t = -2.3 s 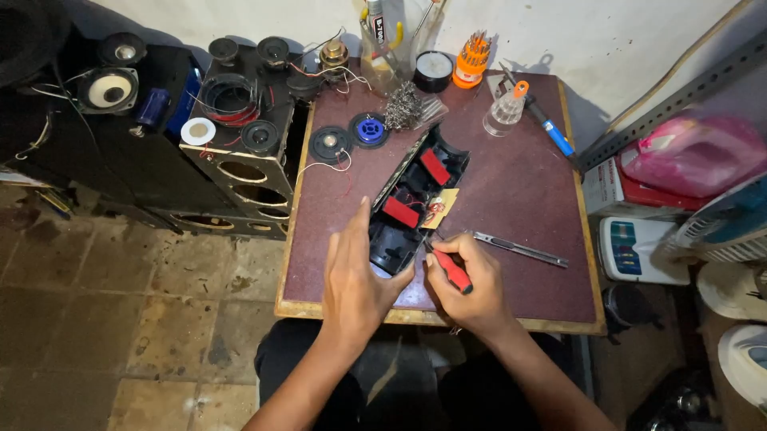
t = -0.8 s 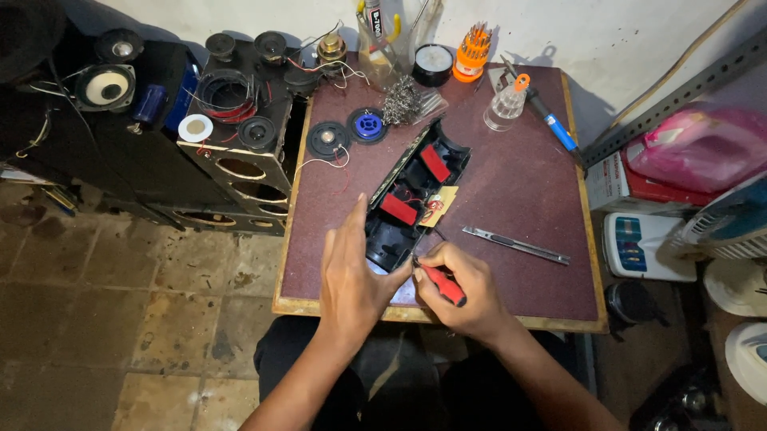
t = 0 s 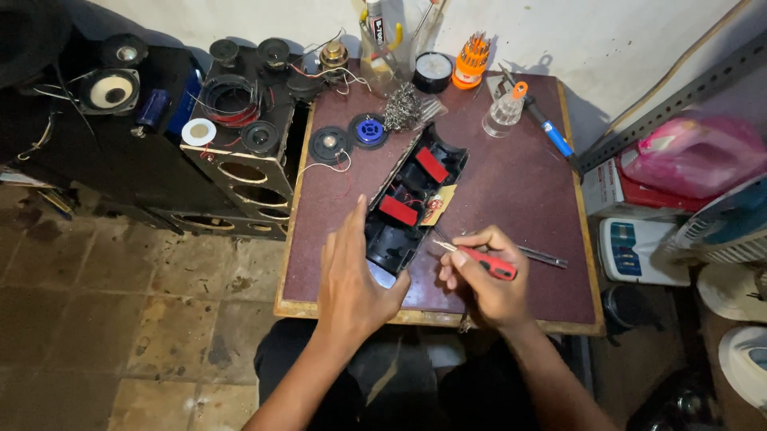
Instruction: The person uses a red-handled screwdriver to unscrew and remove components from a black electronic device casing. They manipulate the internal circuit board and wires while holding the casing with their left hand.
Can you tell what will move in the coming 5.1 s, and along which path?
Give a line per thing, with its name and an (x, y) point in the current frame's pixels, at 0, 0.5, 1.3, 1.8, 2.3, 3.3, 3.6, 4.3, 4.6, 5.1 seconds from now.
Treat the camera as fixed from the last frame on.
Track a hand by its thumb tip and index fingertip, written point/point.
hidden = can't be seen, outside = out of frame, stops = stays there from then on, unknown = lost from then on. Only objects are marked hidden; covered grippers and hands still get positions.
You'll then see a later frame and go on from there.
red-handled screwdriver: (482, 260) (493, 242) (493, 251) (498, 250) (502, 251) (469, 256) (465, 258) (460, 268) (467, 268) (461, 270)
left hand: (401, 268)/(362, 197) (403, 267)/(341, 194) (442, 253)/(446, 261) (444, 283)/(441, 258) (424, 263)/(426, 263) (413, 277)/(369, 194) (424, 275)/(367, 190) (424, 267)/(373, 199) stops
right hand: (454, 258)/(455, 249) (484, 233)/(470, 230) (479, 245)/(470, 249) (487, 241)/(474, 246) (487, 245)/(479, 250) (450, 246)/(445, 231) (445, 250)/(441, 234) (443, 255)/(441, 246) stops

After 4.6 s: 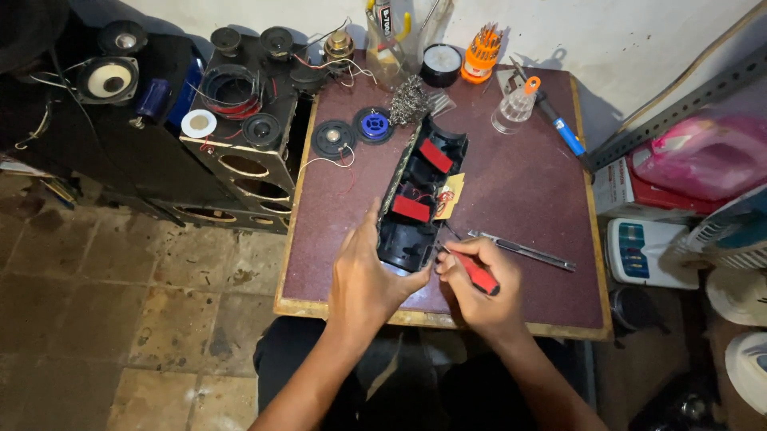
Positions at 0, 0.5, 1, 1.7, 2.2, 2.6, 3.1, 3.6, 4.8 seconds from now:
red-handled screwdriver: (472, 271) (466, 273) (469, 276) (460, 292) (463, 288) (465, 288) (465, 282) (468, 280) (469, 276)
right hand: (451, 257)/(447, 250) (447, 256)/(442, 248) (449, 262)/(444, 255) (435, 278)/(433, 273) (444, 275)/(436, 270) (444, 273)/(436, 270) (444, 267)/(438, 259) stops

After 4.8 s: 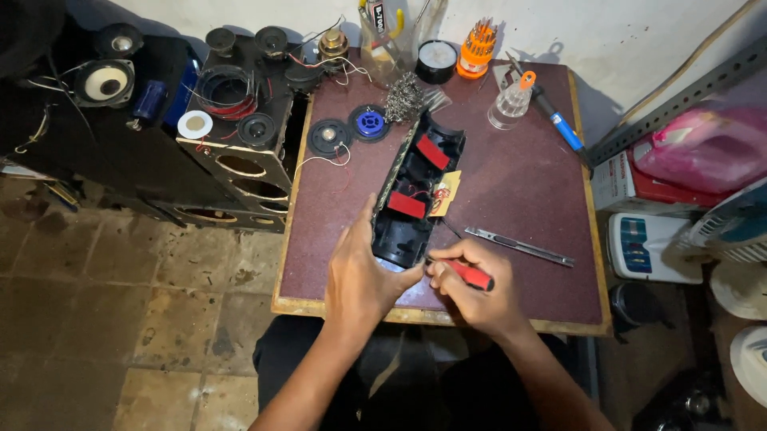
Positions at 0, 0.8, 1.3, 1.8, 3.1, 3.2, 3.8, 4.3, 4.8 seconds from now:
red-handled screwdriver: (464, 273) (470, 270) (460, 282) (470, 262) (490, 267) (498, 263) (462, 270) (459, 271) (455, 276)
right hand: (438, 266)/(430, 259) (444, 263)/(436, 255) (437, 271)/(431, 263) (451, 253)/(448, 242) (463, 258)/(454, 252) (473, 252)/(467, 244) (438, 261)/(437, 246) (440, 261)/(438, 250) (436, 263)/(435, 256)

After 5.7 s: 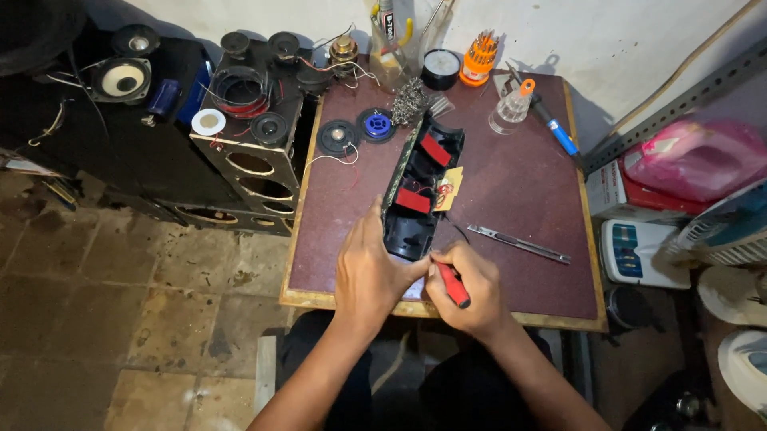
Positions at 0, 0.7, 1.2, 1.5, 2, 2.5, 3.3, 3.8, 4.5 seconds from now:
red-handled screwdriver: (452, 284) (461, 269) (462, 273) (464, 264) (461, 267) (462, 273) (468, 268) (475, 250) (471, 248)
left hand: (425, 257)/(380, 198) (426, 259)/(379, 197) (426, 257)/(378, 197) (425, 258)/(380, 195) (425, 256)/(379, 195) (426, 258)/(377, 197) (423, 259)/(378, 195) (439, 263)/(373, 182) (423, 263)/(361, 176)
right hand: (435, 264)/(432, 261) (443, 257)/(443, 250) (445, 260)/(443, 252) (447, 252)/(446, 242) (443, 256)/(441, 248) (438, 263)/(434, 257) (442, 261)/(435, 250) (452, 246)/(447, 228) (460, 247)/(458, 240)

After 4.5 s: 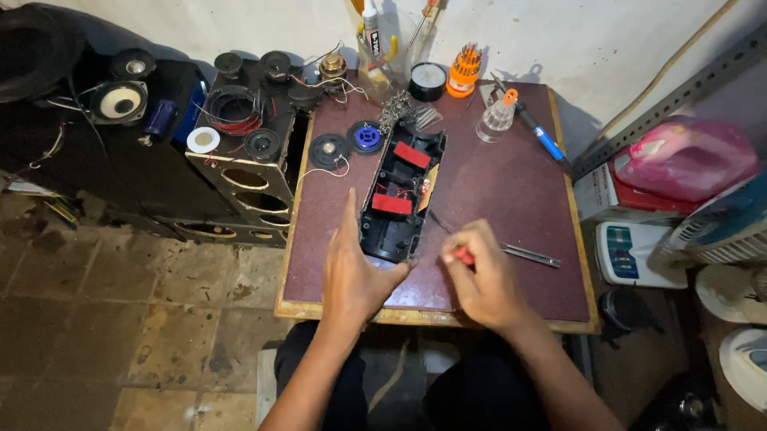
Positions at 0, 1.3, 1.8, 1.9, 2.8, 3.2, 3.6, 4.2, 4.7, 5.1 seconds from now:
red-handled screwdriver: (460, 254) (449, 273) (445, 269) (451, 262) (482, 235) (480, 227) (483, 217) (466, 220) (455, 224) (448, 239)
left hand: (413, 271)/(349, 188) (410, 270)/(364, 196) (420, 283)/(362, 189) (421, 281)/(357, 187) (414, 259)/(343, 183) (414, 263)/(349, 187) (410, 260)/(339, 183) stops
right hand: (450, 253)/(447, 247) (427, 255)/(418, 254) (428, 251)/(417, 249) (429, 245)/(422, 243) (465, 236)/(471, 214) (457, 224)/(466, 209) (467, 220)/(472, 204) (454, 219)/(454, 205) (443, 222)/(442, 211) (434, 231)/(437, 222)

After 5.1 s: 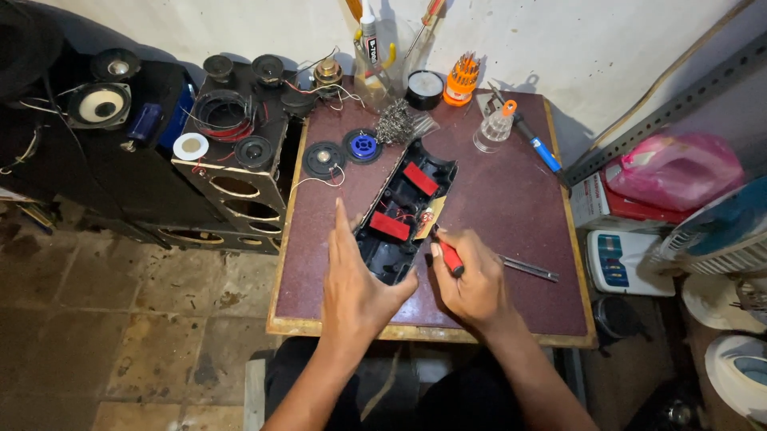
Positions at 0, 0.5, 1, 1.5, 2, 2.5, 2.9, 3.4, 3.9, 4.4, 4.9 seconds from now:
red-handled screwdriver: (448, 255) (446, 269) (454, 253) (445, 267) (443, 285) (451, 264) (442, 277) (455, 274) (474, 228) (463, 235) (446, 260)
right hand: (434, 247)/(437, 238) (430, 262)/(432, 253) (439, 245)/(440, 238) (428, 260)/(430, 251) (425, 276)/(428, 269) (435, 257)/(436, 249) (424, 267)/(427, 260) (440, 268)/(439, 259) (462, 226)/(465, 211) (451, 231)/(454, 216) (429, 252)/(433, 241)

